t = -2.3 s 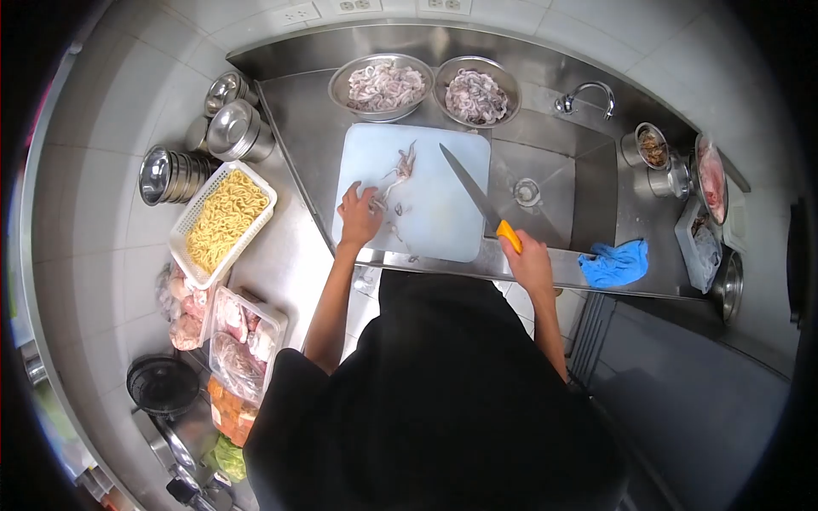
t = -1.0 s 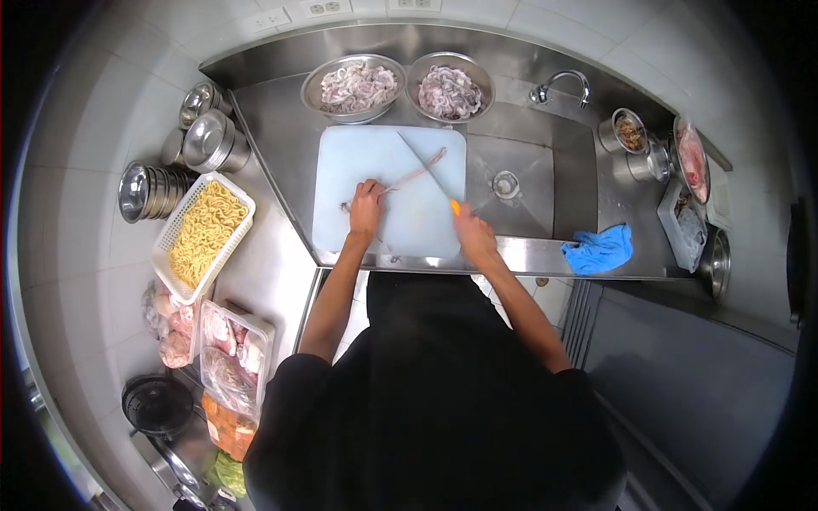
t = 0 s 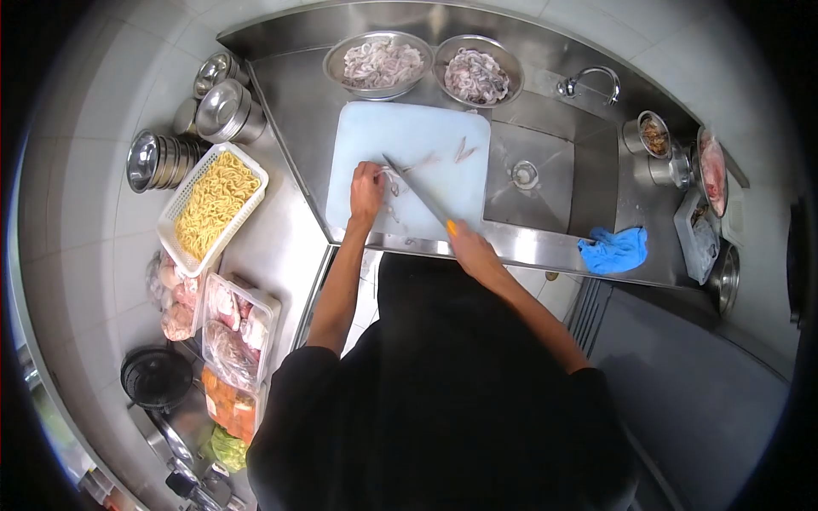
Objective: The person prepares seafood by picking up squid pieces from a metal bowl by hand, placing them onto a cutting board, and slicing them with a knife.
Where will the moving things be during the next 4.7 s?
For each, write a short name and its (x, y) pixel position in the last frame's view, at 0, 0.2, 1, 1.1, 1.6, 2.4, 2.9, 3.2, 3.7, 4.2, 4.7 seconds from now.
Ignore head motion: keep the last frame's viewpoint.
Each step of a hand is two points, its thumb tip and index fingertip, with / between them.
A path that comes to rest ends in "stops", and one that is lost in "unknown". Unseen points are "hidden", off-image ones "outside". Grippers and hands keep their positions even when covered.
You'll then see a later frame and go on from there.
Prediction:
yellow-handled knife: (427, 201) (464, 212) (450, 189) (443, 189) (518, 112) (526, 161) (527, 167) (523, 156) (537, 162) (512, 161) (523, 191)
squid piece: (390, 179) (381, 163) (411, 168) (412, 166) (459, 73) (459, 85) hidden hidden hidden hidden hidden
squid piece: hidden hidden hidden hidden hidden hidden hidden (389, 38) (396, 21) (390, 72) (390, 179)
left hand: (379, 173)/(379, 170) (379, 167)/(374, 164) (421, 174)/(406, 154) (419, 170)/(407, 152) (461, 81)/(457, 63) (457, 95)/(454, 87) (390, 72)/(394, 66) (385, 37)/(388, 34) (393, 5)/(394, 5) (337, 31)/(344, 26) (369, 188)/(364, 162)
right hand: (452, 236)/(459, 233) (494, 246)/(504, 248) (474, 221)/(482, 222) (466, 219)/(474, 221) (532, 149)/(545, 160) (533, 208)/(537, 221) (532, 217)/(534, 228) (526, 212)/(531, 222) (535, 217)/(538, 226) (502, 206)/(502, 200) (496, 226)/(510, 216)

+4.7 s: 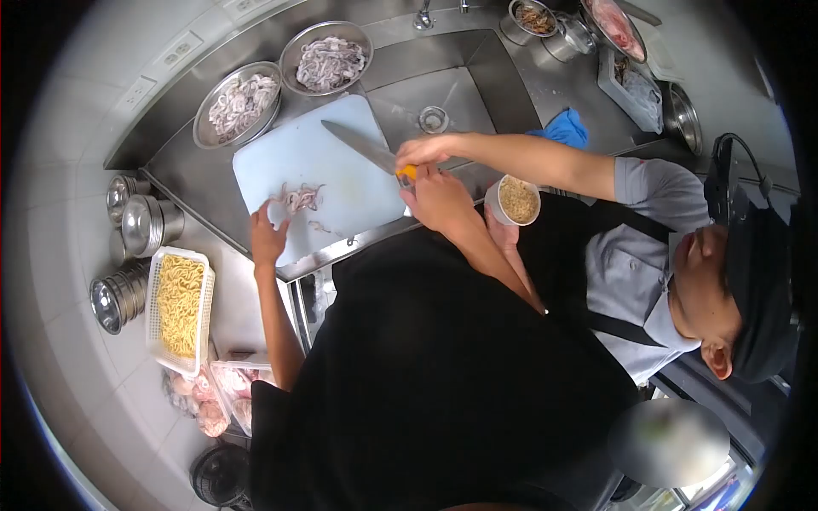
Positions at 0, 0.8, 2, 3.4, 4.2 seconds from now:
yellow-handled knife: (378, 156) (563, 78) stops
left hand: (286, 219)/(270, 199) (298, 207)/(291, 198) stops
right hand: (405, 190)/(415, 173) (391, 217)/(395, 207) (363, 234)/(365, 228) (359, 234)/(361, 233) (357, 245)/(358, 240)

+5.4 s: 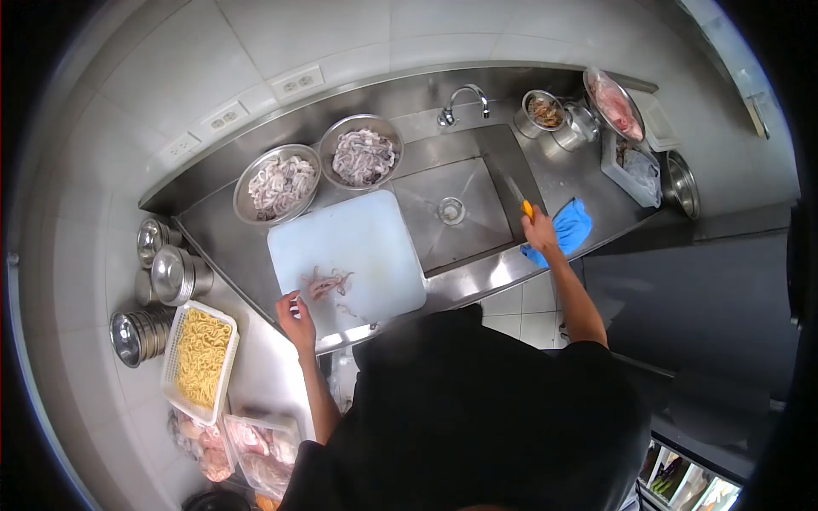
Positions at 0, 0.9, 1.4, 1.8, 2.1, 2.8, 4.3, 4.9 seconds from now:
yellow-handled knife: (519, 195) (520, 180) (538, 207) (477, 239) (389, 269) (406, 273) (410, 276) (355, 292)
squid piece: (326, 284) (326, 284) (326, 284) (326, 284) (322, 287) (342, 242) (346, 257) (339, 262)
left hand: (301, 300)/(299, 292) (459, 157)/(459, 154) (441, 123)/(442, 124) (430, 166)/(435, 160) (314, 301)/(304, 293) (337, 249)/(332, 238) (343, 263)/(339, 256) (350, 266)/(335, 255)
right hand: (525, 216)/(530, 211) (514, 220)/(521, 216) (517, 264)/(519, 269) (502, 283)/(503, 285) (448, 278)/(451, 272) (455, 278)/(463, 269) (460, 287)/(471, 279) (402, 291)/(409, 285)

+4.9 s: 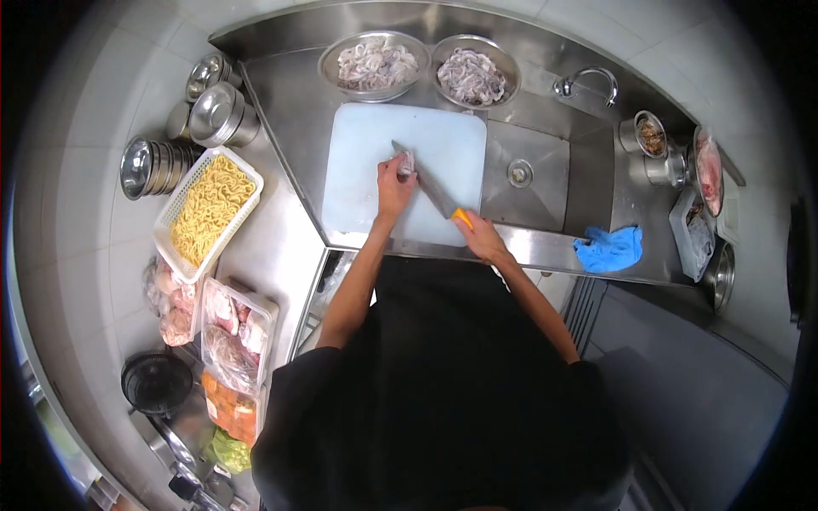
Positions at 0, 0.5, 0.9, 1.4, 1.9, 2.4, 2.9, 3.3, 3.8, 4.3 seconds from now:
yellow-handled knife: (437, 192) (513, 112) (513, 140) (510, 164) (514, 175) (511, 180) (500, 178) (511, 182) (478, 178) (434, 197)
squid piece: (406, 164) (457, 63) hidden hidden hidden hidden hidden hidden hidden hidden
squid piece: hidden hidden hidden (395, 5) (462, 19) hidden hidden hidden hidden hidden
squid piece: hidden hidden hidden hidden hidden hidden hidden outside (386, 169) (392, 186)
left hand: (413, 173)/(404, 155) (458, 66)/(455, 48) (396, 80)/(410, 68) (387, 9)/outside (458, 27)/(465, 20) (442, 37)/(446, 22) (398, 44)/(406, 40) outside (371, 174)/(372, 163) (380, 190)/(378, 185)
right hand: (457, 221)/(463, 219) (529, 157)/(543, 161) (528, 183)/(539, 183) (522, 202)/(532, 205) (526, 218)/(534, 223) (522, 224)/(530, 224) (517, 227)/(525, 225) (526, 227)/(533, 226) (498, 226)/(508, 220) (461, 232)/(473, 227)

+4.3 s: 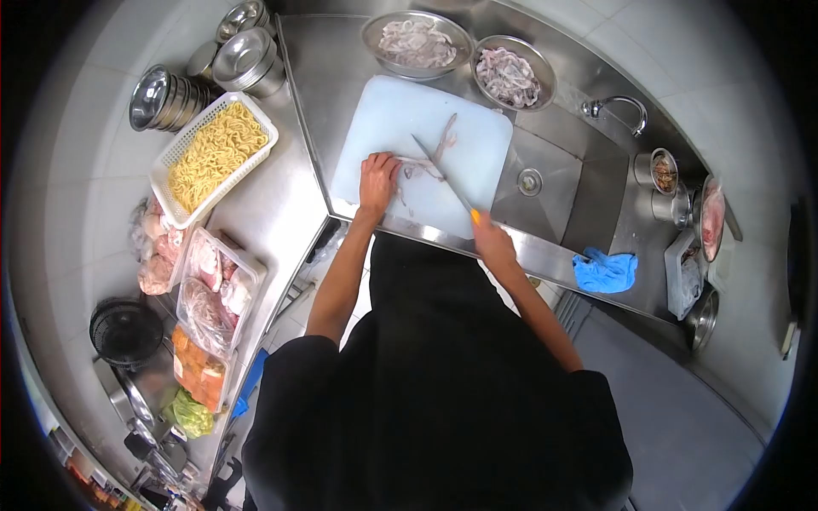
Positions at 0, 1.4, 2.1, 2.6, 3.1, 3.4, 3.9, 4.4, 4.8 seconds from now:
yellow-handled knife: (451, 185) (457, 175) (422, 191) (553, 117) (542, 154) (546, 163) (521, 164) (445, 179) (426, 180)
squid piece: (412, 165) (379, 167) (394, 164) (503, 57) hidden hidden hidden hidden hidden
squid piece: hidden hidden hidden hidden hidden outside (430, 85) (409, 165) (388, 169)
left hand: (399, 167)/(398, 161) (385, 180)/(368, 158) (405, 173)/(388, 154) (503, 63)/(502, 44) (445, 44)/(450, 38) (454, 0)/outside (423, 86)/(427, 72) (381, 178)/(384, 170) (374, 180)/(371, 172)
right hand: (472, 225)/(484, 222) (480, 215)/(491, 211) (443, 220)/(450, 224) (561, 161)/(568, 169) (550, 197)/(552, 208) (553, 211)/(555, 222) (539, 220)/(544, 231) (468, 222)/(478, 219) (451, 226)/(462, 221)

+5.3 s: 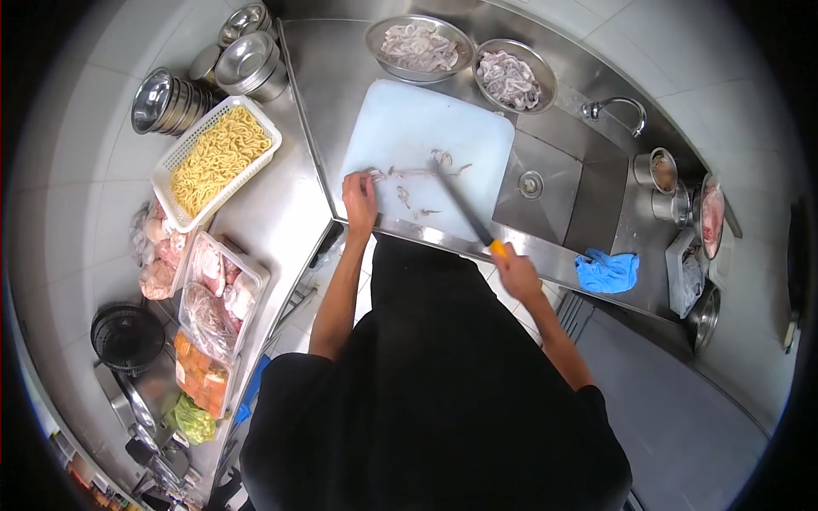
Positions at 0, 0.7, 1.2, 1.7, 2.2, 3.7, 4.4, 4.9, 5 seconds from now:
yellow-handled knife: (470, 217) (428, 200) (547, 123) (536, 143) (548, 149) (493, 184) (533, 191) (544, 192) (544, 194)
squid piece: (391, 172) (402, 183) (515, 67) hidden hidden hidden hidden hidden hidden
squid piece: hidden hidden hidden hidden outside (448, 146) (466, 118) hidden hidden
left hand: (370, 180)/(367, 178) (410, 186)/(397, 168) (517, 71)/(518, 55) (419, 51)/(429, 43) outside (451, 148)/(451, 141) (467, 140)/(475, 127) (488, 45)/(491, 34) (427, 49)/(430, 39)
right hand: (494, 256)/(504, 250) (450, 230)/(456, 230) (553, 166)/(559, 175) (545, 189)/(544, 205) (552, 200)/(549, 214) (505, 223)/(506, 227) (533, 235)/(528, 245) (544, 235)/(535, 248) (543, 237)/(534, 250)

